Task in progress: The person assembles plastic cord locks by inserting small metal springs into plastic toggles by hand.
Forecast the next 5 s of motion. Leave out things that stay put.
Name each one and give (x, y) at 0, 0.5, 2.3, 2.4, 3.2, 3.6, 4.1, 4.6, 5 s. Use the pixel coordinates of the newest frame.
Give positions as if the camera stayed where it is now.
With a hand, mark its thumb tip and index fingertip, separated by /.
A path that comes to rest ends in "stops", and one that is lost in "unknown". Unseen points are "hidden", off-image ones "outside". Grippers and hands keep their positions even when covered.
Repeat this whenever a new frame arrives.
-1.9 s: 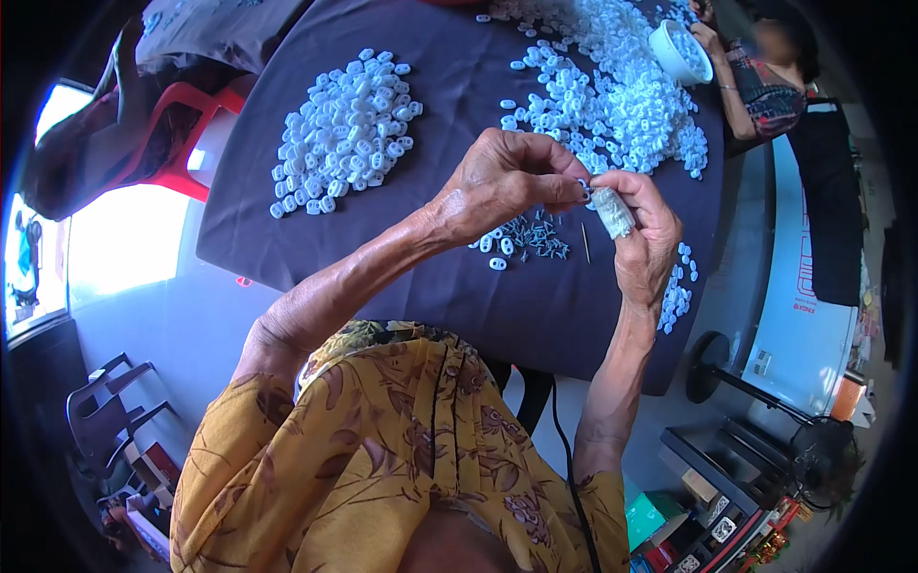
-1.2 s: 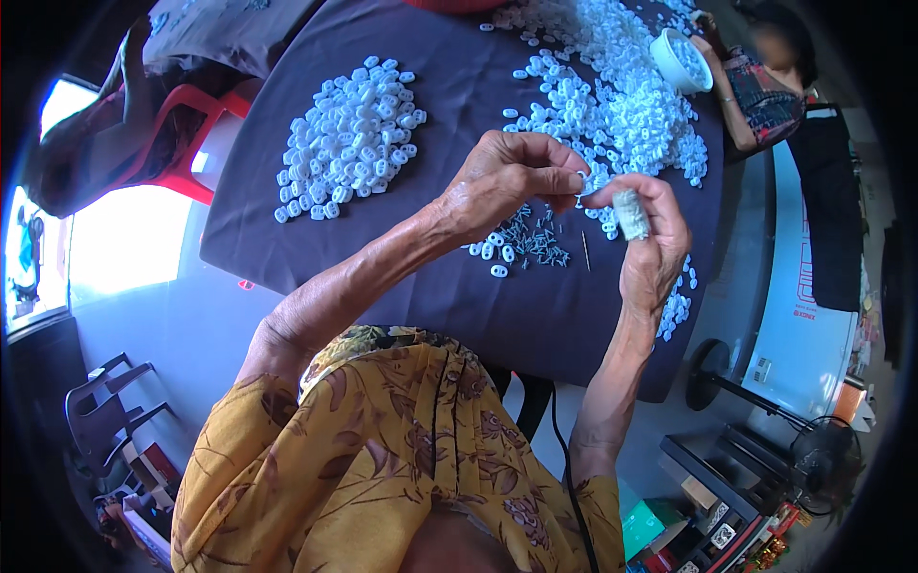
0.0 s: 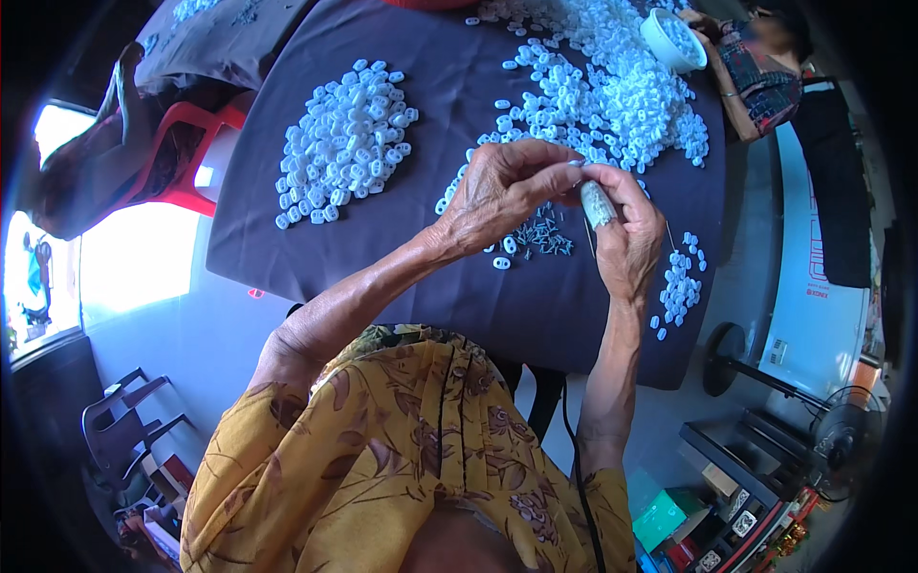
white oval plastic toggle housing: (502, 262) (501, 260) (601, 152) (600, 151) (595, 148) (593, 151) (586, 154) stops
small white plastic plunger with spring: (577, 165) (528, 144) (579, 163) (578, 163) (582, 159) (582, 158) (577, 162) (579, 162) hidden
left hand: (573, 172)/(578, 165) (529, 148)/(535, 150) (575, 163)/(581, 172) (576, 164)/(584, 172) (584, 164)/(590, 173) (585, 164)/(588, 172) (580, 169)/(579, 167) (586, 170)/(582, 171) (579, 153)/(583, 168)
right hand: (594, 198)/(584, 171) (516, 264)/(514, 251) (622, 166)/(613, 145) (621, 166)/(612, 143) (618, 161)/(613, 137) (613, 172)/(606, 140) (606, 174)/(599, 145) (600, 173)/(597, 152) (586, 186)/(590, 144)

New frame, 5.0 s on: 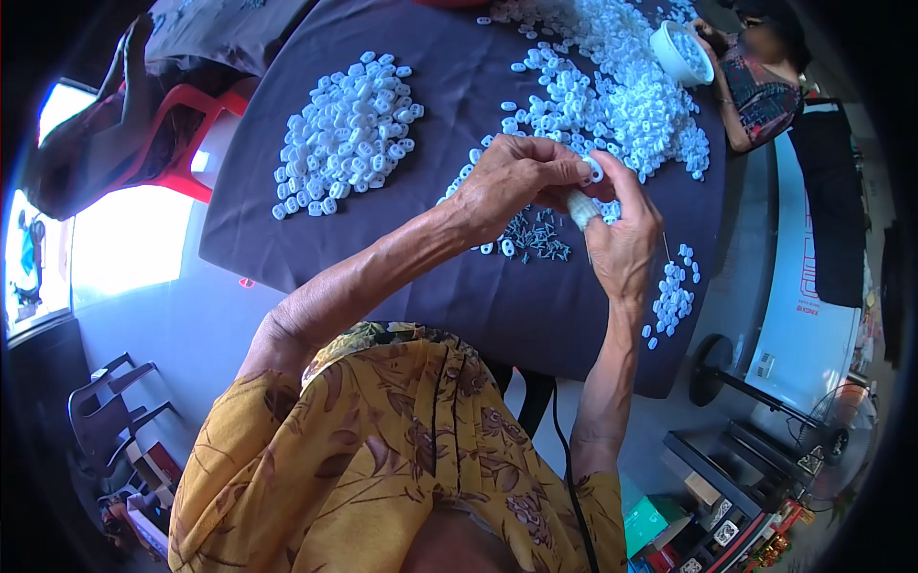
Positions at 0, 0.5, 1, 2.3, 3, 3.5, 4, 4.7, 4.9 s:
white oval plastic toggle housing: (592, 169) (591, 183) hidden hidden hidden hidden (543, 222) (552, 200) (556, 199)
left hand: (587, 163)/(590, 177) (585, 161)/(585, 179) (582, 179)/(579, 195) (571, 184)/(573, 198) (541, 245)/(542, 256) (529, 233)/(529, 252) (536, 203)/(538, 221) (548, 205)/(549, 208) (550, 205)/(546, 211)
right hand: (591, 195)/(598, 154) (596, 204)/(595, 165) (582, 206)/(584, 171) (574, 211)/(585, 206) (549, 262)/(555, 259) (543, 259)/(548, 255) (548, 232)/(554, 212) (563, 209)/(559, 196) (567, 207)/(563, 191)

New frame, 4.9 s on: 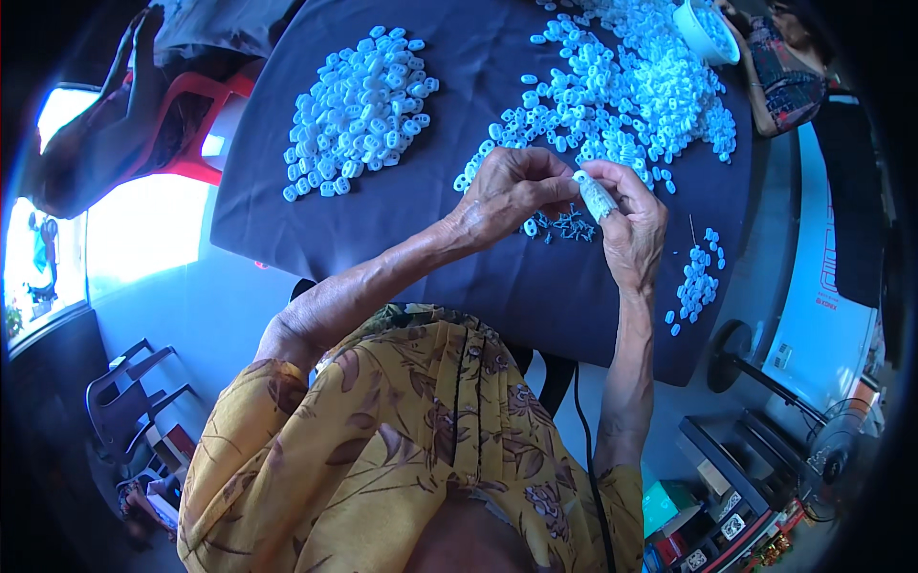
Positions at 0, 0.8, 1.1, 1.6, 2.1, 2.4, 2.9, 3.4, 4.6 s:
white oval plastic toggle housing: (581, 178) (599, 170) (601, 167) (602, 166) (601, 166) (610, 160) (607, 159) (609, 168) (602, 162)
left hand: (574, 184)/(570, 190) (594, 185)/(589, 191) (598, 179)/(591, 186) (601, 178)/(591, 185) (602, 181)/(588, 187) (603, 167)/(599, 178) (593, 156)/(590, 172) (601, 150)/(605, 167) (592, 159)/(591, 168)
right hand: (593, 186)/(588, 169) (610, 179)/(609, 159) (611, 178)/(611, 154) (620, 178)/(609, 154) (616, 178)/(611, 153) (629, 174)/(618, 146) (634, 169)/(626, 140) (641, 171)/(625, 146) (613, 164)/(605, 150)

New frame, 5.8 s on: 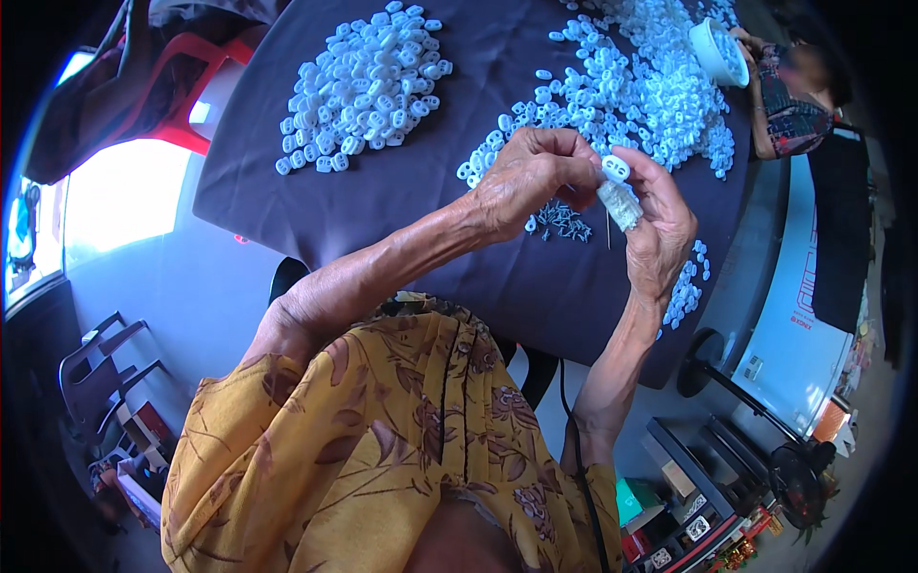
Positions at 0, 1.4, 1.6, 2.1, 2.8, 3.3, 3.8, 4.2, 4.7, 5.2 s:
white oval plastic toggle housing: (615, 168) (640, 198) (644, 200) (644, 202) (643, 188) (620, 172) (592, 158) (606, 173) (595, 153) (562, 129)
left hand: (599, 172)/(592, 179) (636, 172)/(628, 196) (640, 176)/(633, 197) (642, 178)/(635, 195) (638, 163)/(635, 186) (612, 143)/(609, 167) (574, 128)/(583, 149) (599, 147)/(595, 172) (578, 127)/(578, 147) (546, 112)/(546, 135)
right hand: (626, 192)/(622, 149) (652, 224)/(651, 175) (654, 231)/(658, 180) (654, 233)/(659, 181) (648, 207)/(659, 168) (656, 204)/(645, 172) (612, 187)/(607, 147) (621, 198)/(624, 155) (611, 199)/(614, 161) (589, 192)/(585, 152)

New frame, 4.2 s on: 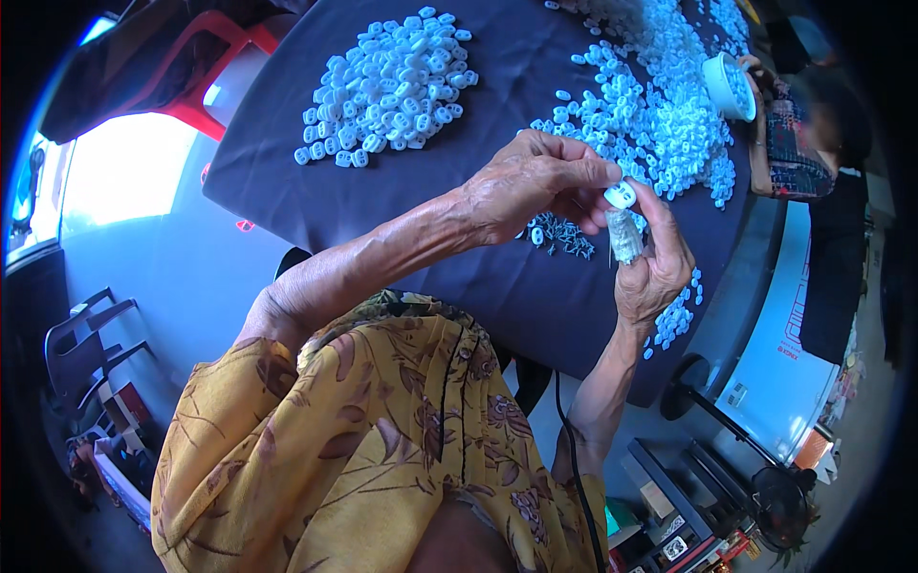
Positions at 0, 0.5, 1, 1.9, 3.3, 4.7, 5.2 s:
white oval plastic toggle housing: (620, 195) (610, 175) (581, 149) (611, 180) hidden hidden hidden
small metal spring: hidden hidden hidden hidden hidden (586, 231) (605, 202)
left hand: (617, 170)/(610, 192) (598, 149)/(595, 168) (569, 132)/(566, 153) (607, 162)/(597, 181) (560, 212)/(560, 207) (581, 229)/(571, 223) (606, 196)/(600, 204)
right hand: (631, 219)/(637, 179) (621, 219)/(626, 184) (600, 211)/(599, 173) (605, 203)/(628, 170) (599, 216)/(598, 202) (598, 239)/(601, 227) (622, 210)/(620, 200)

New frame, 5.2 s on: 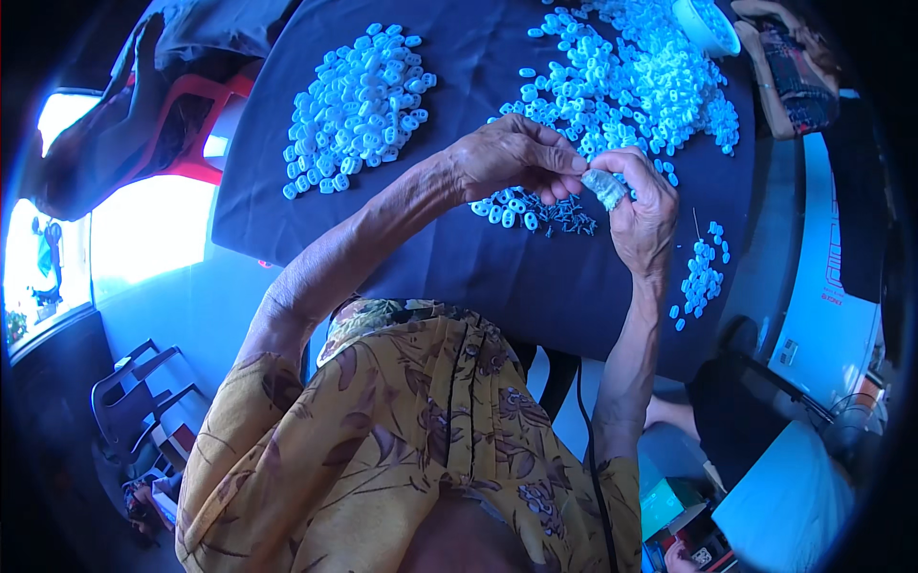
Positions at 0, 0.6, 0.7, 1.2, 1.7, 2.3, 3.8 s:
small metal spring: (585, 170) hidden hidden hidden hidden hidden (611, 153)
left hand: (583, 163)/(582, 174) (567, 159)/(564, 127) (557, 174)/(564, 132) (539, 165)/(545, 156) (549, 151)/(548, 145) (599, 148)/(600, 139) (597, 154)/(598, 149)
right hand: (606, 174)/(600, 164) (632, 180)/(624, 172) (627, 194)/(619, 188) (646, 214)/(639, 205) (638, 213)/(634, 208) (650, 198)/(644, 186) (635, 173)/(626, 146)

